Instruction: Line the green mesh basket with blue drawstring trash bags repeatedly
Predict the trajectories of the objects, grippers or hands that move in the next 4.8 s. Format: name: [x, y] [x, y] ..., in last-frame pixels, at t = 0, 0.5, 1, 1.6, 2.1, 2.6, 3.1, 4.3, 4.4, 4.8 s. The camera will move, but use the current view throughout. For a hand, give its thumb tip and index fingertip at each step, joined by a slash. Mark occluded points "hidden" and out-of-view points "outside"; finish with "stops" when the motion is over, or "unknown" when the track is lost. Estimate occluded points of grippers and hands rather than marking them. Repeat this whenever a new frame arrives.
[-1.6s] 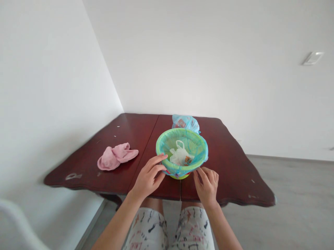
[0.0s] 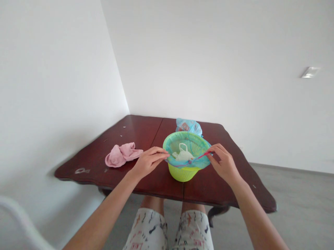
blue drawstring trash bag: [187, 151] [188, 151] [188, 151] [188, 152] [189, 149] [187, 147] [187, 143] [192, 158] [193, 158] [194, 160]
left hand: [163, 157]/[170, 157] [163, 160]/[171, 159] [167, 159]/[167, 143] [161, 141]/[163, 141] [162, 136]/[165, 135] [165, 123]/[163, 126] [166, 114]/[165, 117] [206, 150]/[204, 142] [205, 150]/[202, 146] [208, 151]/[202, 150]
right hand: [208, 153]/[206, 153] [216, 154]/[215, 140] [211, 153]/[210, 148] [211, 148]/[213, 146] [214, 140]/[216, 139] [217, 133]/[216, 135] [207, 132]/[210, 126] [204, 153]/[208, 134] [206, 154]/[210, 135] [204, 155]/[210, 137]

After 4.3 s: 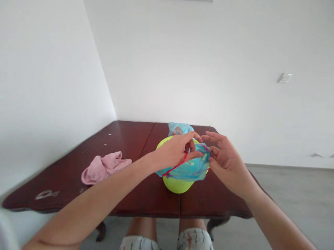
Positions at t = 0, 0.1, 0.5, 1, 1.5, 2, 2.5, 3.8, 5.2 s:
blue drawstring trash bag: [190, 167] [192, 167] [193, 169] [190, 173] [183, 162] [185, 159] [186, 153] [178, 148] [179, 156]
left hand: [206, 155]/[203, 146] [205, 155]/[200, 151] [208, 157]/[200, 155] [205, 160]/[201, 152] [178, 151]/[182, 147] [162, 118]/[160, 134] [145, 104]/[163, 118] [156, 98]/[160, 86] [184, 94]/[184, 125]
right hand: [204, 159]/[206, 136] [206, 160]/[209, 137] [204, 161]/[209, 139] [202, 160]/[204, 161] [240, 149]/[242, 147] [259, 149]/[272, 139] [291, 161]/[267, 134] [228, 109]/[227, 117] [180, 107]/[184, 113]

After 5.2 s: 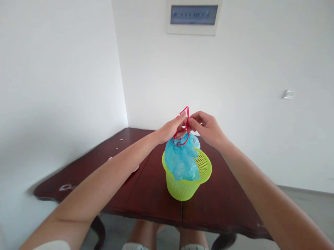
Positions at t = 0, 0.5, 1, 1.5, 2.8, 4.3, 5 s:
blue drawstring trash bag: [182, 157] [181, 160] [182, 157] [180, 161] [185, 160] [187, 163] [190, 163]
left hand: [188, 109]/[188, 133] [191, 113]/[190, 123] [187, 111]/[178, 127] [192, 126]/[186, 134] [191, 141]/[189, 144] [183, 162]/[178, 153] [189, 174]/[189, 145]
right hand: [185, 119]/[188, 123] [178, 132]/[182, 124] [194, 123]/[195, 138] [186, 136]/[188, 143] [196, 137]/[192, 137] [195, 145]/[191, 148] [186, 146]/[183, 148]

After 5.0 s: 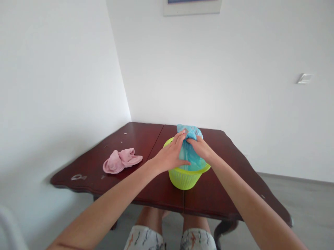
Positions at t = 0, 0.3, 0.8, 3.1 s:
blue drawstring trash bag: [190, 154] [187, 153] [187, 153] [162, 145]
left hand: [190, 165]/[189, 136] [184, 143]/[187, 139] [191, 151]/[189, 134] [161, 153]/[162, 140]
right hand: [186, 138]/[183, 140] [185, 141]/[188, 136] [194, 147]/[190, 144] [220, 196]/[219, 195]

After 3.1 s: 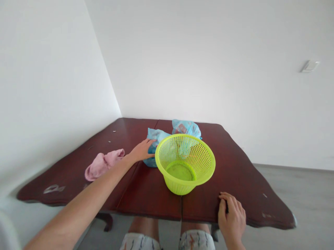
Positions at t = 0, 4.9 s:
left hand: [155, 153]/[156, 139] [154, 176]/[156, 170]

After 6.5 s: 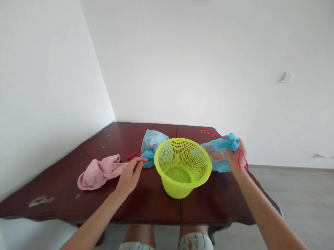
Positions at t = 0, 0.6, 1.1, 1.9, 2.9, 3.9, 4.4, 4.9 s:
blue drawstring trash bag: [220, 153] [230, 178] [231, 197] [237, 208] [233, 211] [231, 202] [232, 222] outside
left hand: [143, 161]/[146, 162] [204, 154]/[201, 156] [229, 170]/[230, 163] [235, 182]/[230, 178] [211, 143]/[218, 158] [205, 147]/[199, 151] [215, 166]/[202, 160] [253, 179]/[224, 163]
right hand: [227, 143]/[227, 141] [235, 153]/[236, 151] [232, 179]/[235, 166] [241, 167]/[239, 168] [234, 171]/[229, 174] [255, 160]/[244, 162] [271, 155]/[258, 156] [265, 239]/[240, 225]

